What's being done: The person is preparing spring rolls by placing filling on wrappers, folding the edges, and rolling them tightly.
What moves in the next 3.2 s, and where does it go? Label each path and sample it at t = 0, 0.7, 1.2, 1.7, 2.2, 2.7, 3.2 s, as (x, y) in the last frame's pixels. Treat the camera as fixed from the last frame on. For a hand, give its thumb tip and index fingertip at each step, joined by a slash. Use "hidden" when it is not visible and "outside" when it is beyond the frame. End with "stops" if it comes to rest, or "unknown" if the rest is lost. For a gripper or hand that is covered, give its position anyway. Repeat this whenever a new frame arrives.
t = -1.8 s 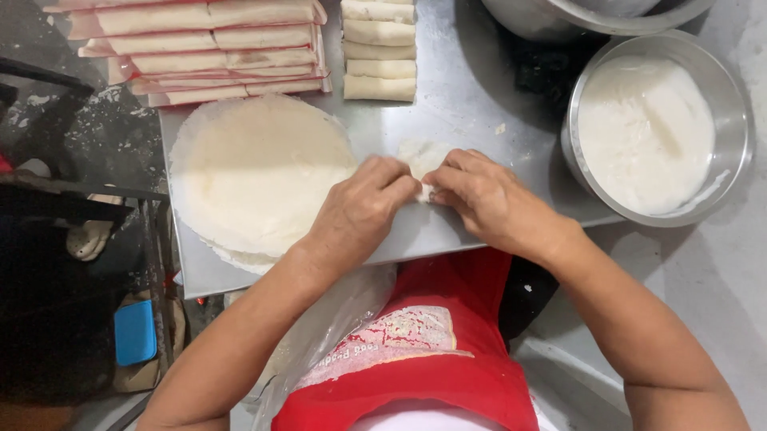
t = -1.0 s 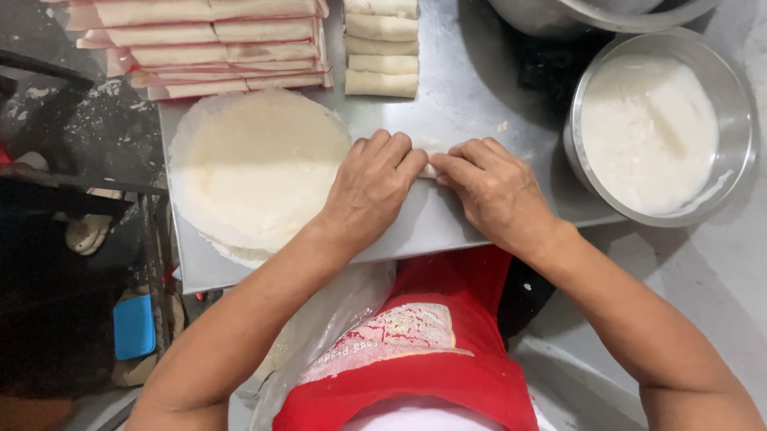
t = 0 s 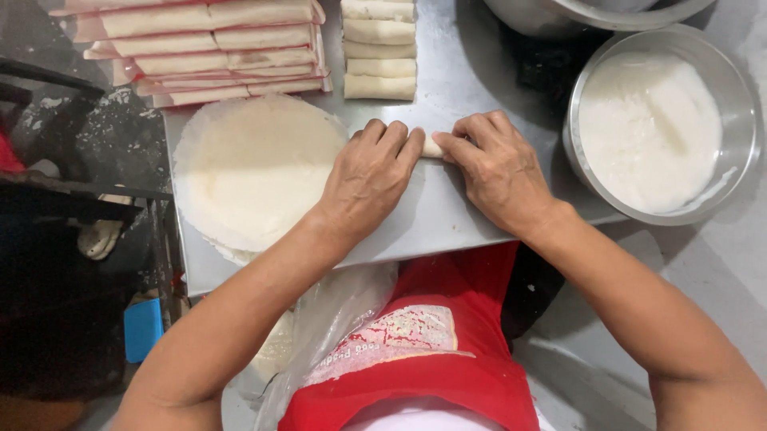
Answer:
pale spring roll: (431, 146) (425, 137) (379, 94) (368, 47) (361, 45) (373, 48) (373, 48)
thin spring roll wrapper: (261, 174) (261, 174) (261, 174) (261, 174) (261, 174) (259, 177) (297, 191)
left hand: (402, 148)/(412, 141) (419, 152)/(426, 122) (355, 116)/(355, 80) (256, 142)/(261, 124) (217, 162)/(221, 145) (222, 205)/(212, 186) (230, 172)/(227, 171)
right hand: (445, 147)/(440, 144) (441, 147)/(437, 127) (405, 100)/(407, 92) (387, 44)/(385, 40) (394, 36)/(365, 38) (281, 240)/(281, 231) (347, 161)/(322, 151)

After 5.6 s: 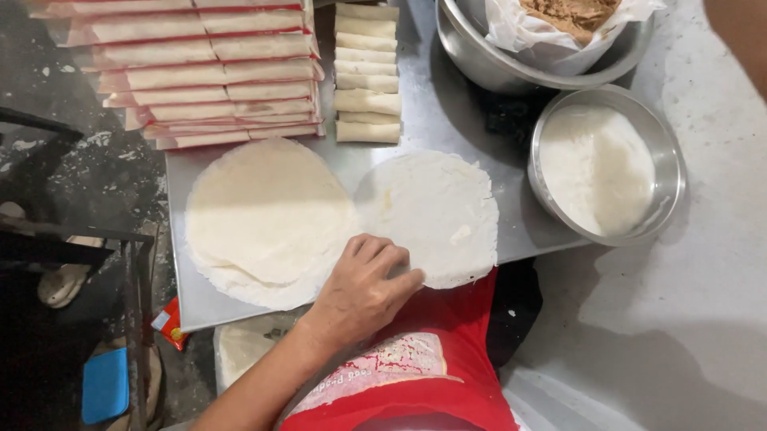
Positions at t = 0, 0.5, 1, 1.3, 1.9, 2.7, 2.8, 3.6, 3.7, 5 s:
thin spring roll wrapper: (425, 218) (425, 218) (426, 219) (433, 212) (429, 216) (428, 217) (427, 216) (434, 205) (443, 207) (434, 201)
metal fork: hidden hidden hidden (483, 213) (444, 251) (475, 249) (466, 233) hidden hidden hidden
dollop of brown filling: hidden hidden hidden (436, 211) (414, 244) (421, 249) (421, 249) hidden hidden hidden
left hand: (425, 282)/(419, 278) (423, 282)/(418, 280) (402, 265)/(406, 282) (412, 254)/(417, 264) (413, 272)/(407, 275) (414, 267)/(403, 278) (416, 269)/(403, 278) (421, 226)/(414, 231) (422, 208)/(415, 209) (429, 225)/(425, 222)

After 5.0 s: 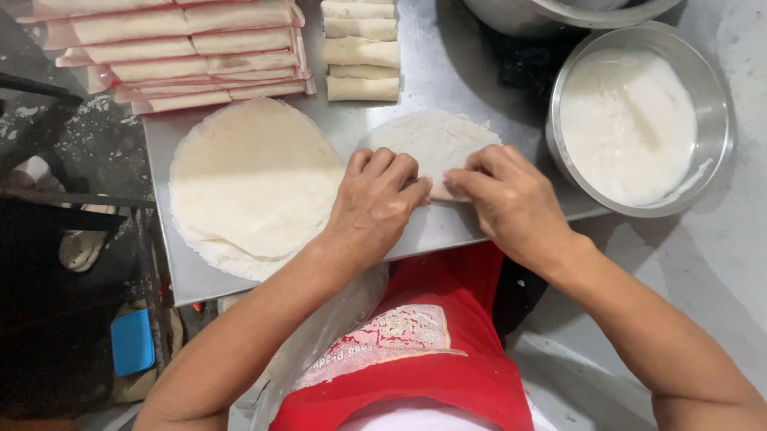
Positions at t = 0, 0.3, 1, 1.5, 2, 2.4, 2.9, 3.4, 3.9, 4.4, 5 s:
left hand: (431, 192)/(426, 188) (421, 189)/(458, 184) (387, 193)/(397, 192) (408, 193)/(426, 192) (420, 200)/(433, 190) (406, 201)/(428, 190) (411, 199)/(424, 191) (428, 193)/(423, 199) (419, 201)/(432, 180) (427, 197)/(431, 182) (428, 197)/(430, 191)
right hand: (459, 182)/(453, 184) (496, 194)/(486, 190) (437, 195)/(410, 198) (438, 195)/(439, 184) (438, 200)/(443, 189) (620, 163)/(579, 137) (507, 155)/(441, 121) (488, 133)/(413, 108) (631, 167)/(575, 136) (494, 137)/(431, 111) (478, 137)/(426, 128)

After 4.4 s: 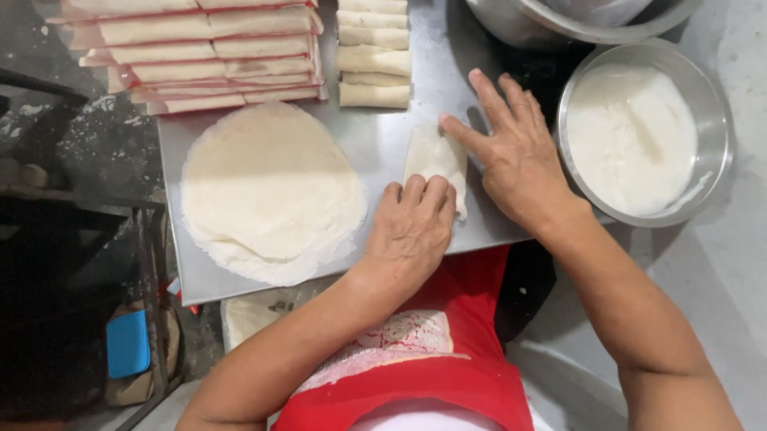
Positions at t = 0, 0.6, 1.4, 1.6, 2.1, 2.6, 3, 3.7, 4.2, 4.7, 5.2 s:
thin spring roll wrapper: (436, 169) (436, 174) (438, 172) (435, 177) (440, 168) (439, 151) (442, 140) (450, 134) (372, 83) (370, 83) (377, 81)
left hand: (438, 206)/(442, 192) (438, 206)/(441, 201) (433, 194)/(420, 195) (423, 187)/(415, 194) (410, 162)/(414, 170) (409, 146)/(414, 152) (413, 141)/(421, 141) (435, 119)/(440, 100) (319, 98)/(333, 75) (331, 103)/(341, 90) (342, 94)/(344, 57)
right hand: (503, 150)/(443, 123) (487, 150)/(437, 140) (446, 195)/(444, 192) (443, 187)/(440, 183) (453, 164)/(448, 172) (462, 149)/(456, 154) (463, 143)/(453, 142) (447, 152)/(458, 120) (400, 80)/(398, 75) (393, 81)/(396, 79) (394, 81)/(403, 78)

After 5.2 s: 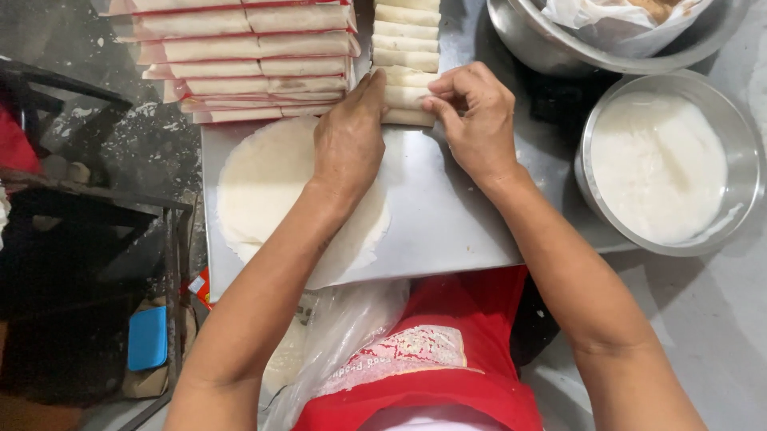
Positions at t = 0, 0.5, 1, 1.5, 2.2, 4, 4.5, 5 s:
thin spring roll wrapper: (300, 194) (300, 194) (295, 191) (446, 219) (456, 210) (453, 222) stops
left hand: (372, 109)/(376, 74) (344, 142)/(351, 95) (268, 243)/(248, 202) (383, 167)/(379, 137) (426, 258)/(443, 274) (430, 264)/(427, 282) (425, 259)/(426, 280) (421, 263)/(425, 277)
right hand: (423, 98)/(432, 96) (448, 80)/(446, 71) (309, 222)/(313, 227) (474, 149)/(488, 115) (545, 218)/(559, 160) unknown

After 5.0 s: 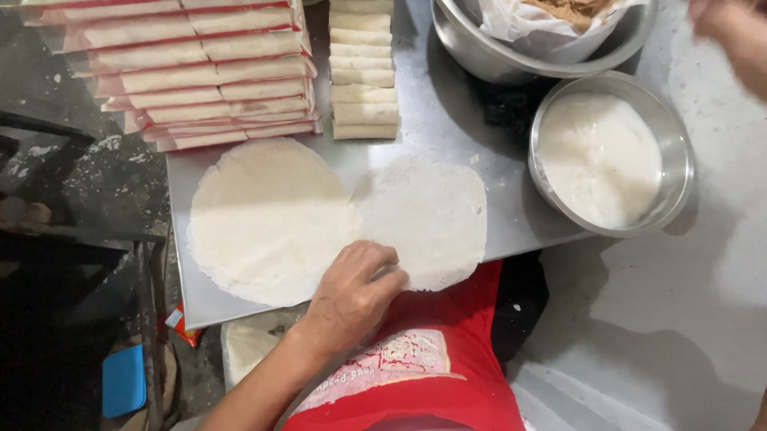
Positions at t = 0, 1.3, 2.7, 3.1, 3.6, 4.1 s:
thin spring roll wrapper: (419, 224) (416, 223) (421, 211) (416, 197) (420, 201) (424, 196)
left hand: (391, 266)/(396, 280) (396, 270)/(398, 277) (412, 247)/(402, 252) (408, 208)/(402, 206) (407, 230)/(404, 238) (417, 225)/(442, 217)
right hand: (674, 37)/(655, 26) (513, 253)/(476, 235) unknown

